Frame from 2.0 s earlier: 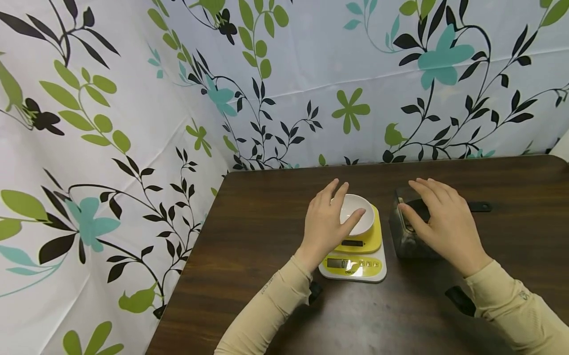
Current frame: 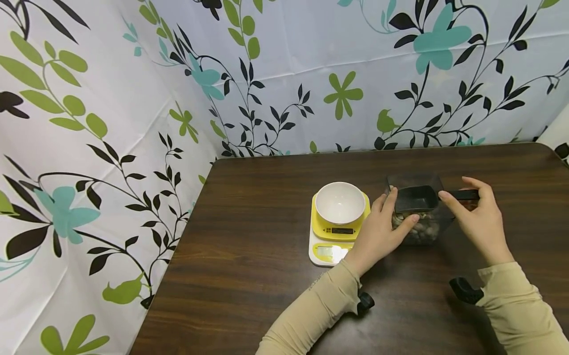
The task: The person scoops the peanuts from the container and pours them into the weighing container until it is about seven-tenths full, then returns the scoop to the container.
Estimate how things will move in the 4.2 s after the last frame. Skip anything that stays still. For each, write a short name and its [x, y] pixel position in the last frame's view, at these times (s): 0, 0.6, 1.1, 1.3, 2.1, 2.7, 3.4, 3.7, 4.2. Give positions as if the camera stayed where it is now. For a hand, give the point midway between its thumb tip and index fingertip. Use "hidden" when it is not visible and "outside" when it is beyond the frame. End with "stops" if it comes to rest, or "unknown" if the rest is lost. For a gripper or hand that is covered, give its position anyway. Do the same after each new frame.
black plastic scoop: [429, 197] [430, 191] [440, 176] [441, 180] [431, 191] [428, 192] [422, 194] stops
right hand: [449, 186] [456, 185] [465, 161] [461, 164] [445, 178] [447, 183] [441, 181] stops

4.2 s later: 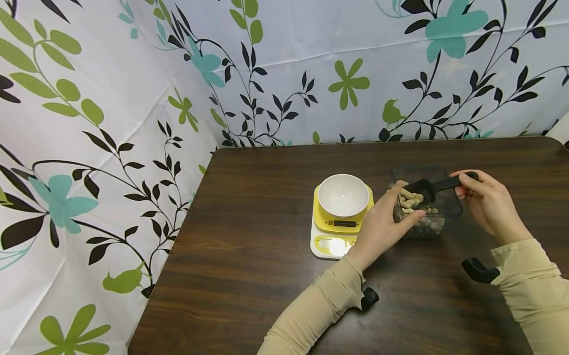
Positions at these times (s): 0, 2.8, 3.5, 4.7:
black plastic scoop: [429, 188] hidden [446, 182] [393, 162]
scoopful of peanuts in shells: [410, 198] hidden [421, 182] [372, 163]
left hand: [407, 195] [405, 194] [400, 192] [334, 183]

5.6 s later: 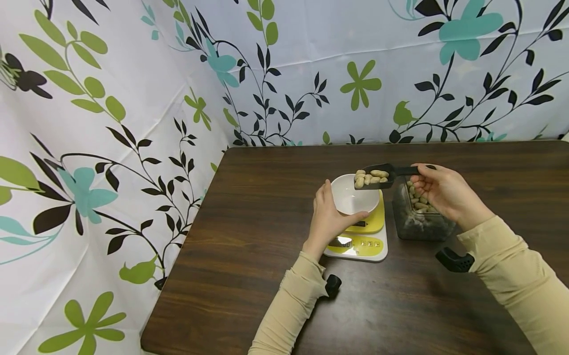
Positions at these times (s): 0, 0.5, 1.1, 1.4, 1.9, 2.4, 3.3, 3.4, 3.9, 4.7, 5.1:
black plastic scoop: [389, 174] [387, 177] [385, 182] [384, 184] [383, 182] [382, 181] [417, 163] [424, 160] [447, 164] [455, 176] [452, 176]
scoopful of peanuts in shells: [371, 178] [369, 182] [363, 194] [351, 200] stops
left hand: [341, 195] [342, 197] [342, 196] [342, 197] [341, 196] [342, 193] [359, 185] [363, 184] [392, 184] [413, 192] [413, 192]
right hand: [411, 166] [407, 168] [401, 170] [401, 169] [402, 168] [404, 166] [446, 148] [455, 146] [481, 146] [484, 155] [477, 158]

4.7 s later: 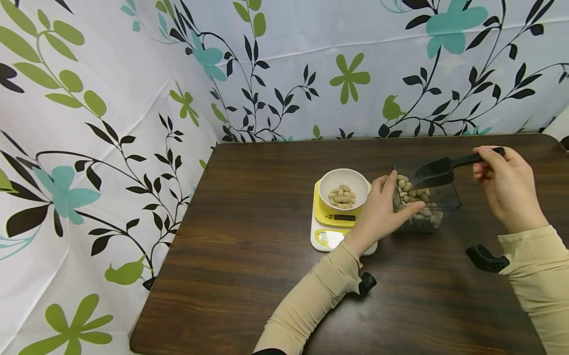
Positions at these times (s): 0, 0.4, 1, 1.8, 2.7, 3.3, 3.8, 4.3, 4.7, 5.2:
black plastic scoop: [443, 170] [439, 169] [434, 173] [429, 178] [428, 184] [422, 182] stops
right hand: [470, 148] [463, 151] [446, 158] [443, 166] [440, 174] [438, 171] [442, 175] [444, 171] [448, 163] [442, 165]

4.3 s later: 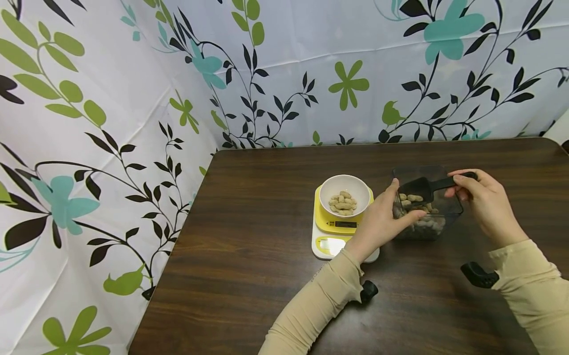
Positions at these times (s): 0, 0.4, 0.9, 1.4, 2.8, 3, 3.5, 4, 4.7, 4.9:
black plastic scoop: [426, 188] [426, 184] [425, 185] [431, 187] [440, 189] [440, 189] [446, 188] [446, 175] [404, 165] [398, 167]
small scoopful of peanuts in shells: hidden hidden hidden hidden [417, 194] [418, 193] [420, 193] [418, 182] [379, 175] [375, 177]
right hand: [444, 176] [448, 168] [443, 170] [456, 169] [472, 182] [473, 182] [479, 181] [479, 167] [434, 155] [428, 157]

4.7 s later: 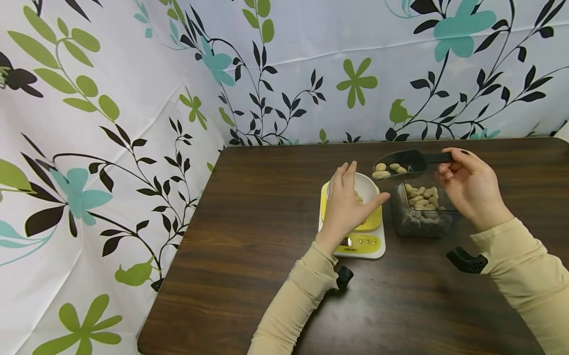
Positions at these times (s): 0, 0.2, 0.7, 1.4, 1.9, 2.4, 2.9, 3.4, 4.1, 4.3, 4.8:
black plastic scoop: [413, 162] [406, 164] [395, 169] [389, 177] [388, 180] [389, 180] [394, 175] [418, 164] [459, 168] [458, 170] [452, 178]
small scoopful of peanuts in shells: [389, 171] [384, 173] [377, 178] [372, 186] [356, 196] stops
left hand: [365, 178] [354, 181] [345, 189] [341, 193] [341, 193] [341, 192] [345, 184] [365, 177] [403, 184] [410, 187] [413, 190]
right hand: [444, 152] [438, 154] [422, 157] [411, 161] [408, 163] [408, 163] [418, 156] [451, 148] [491, 150] [484, 148] [459, 153]

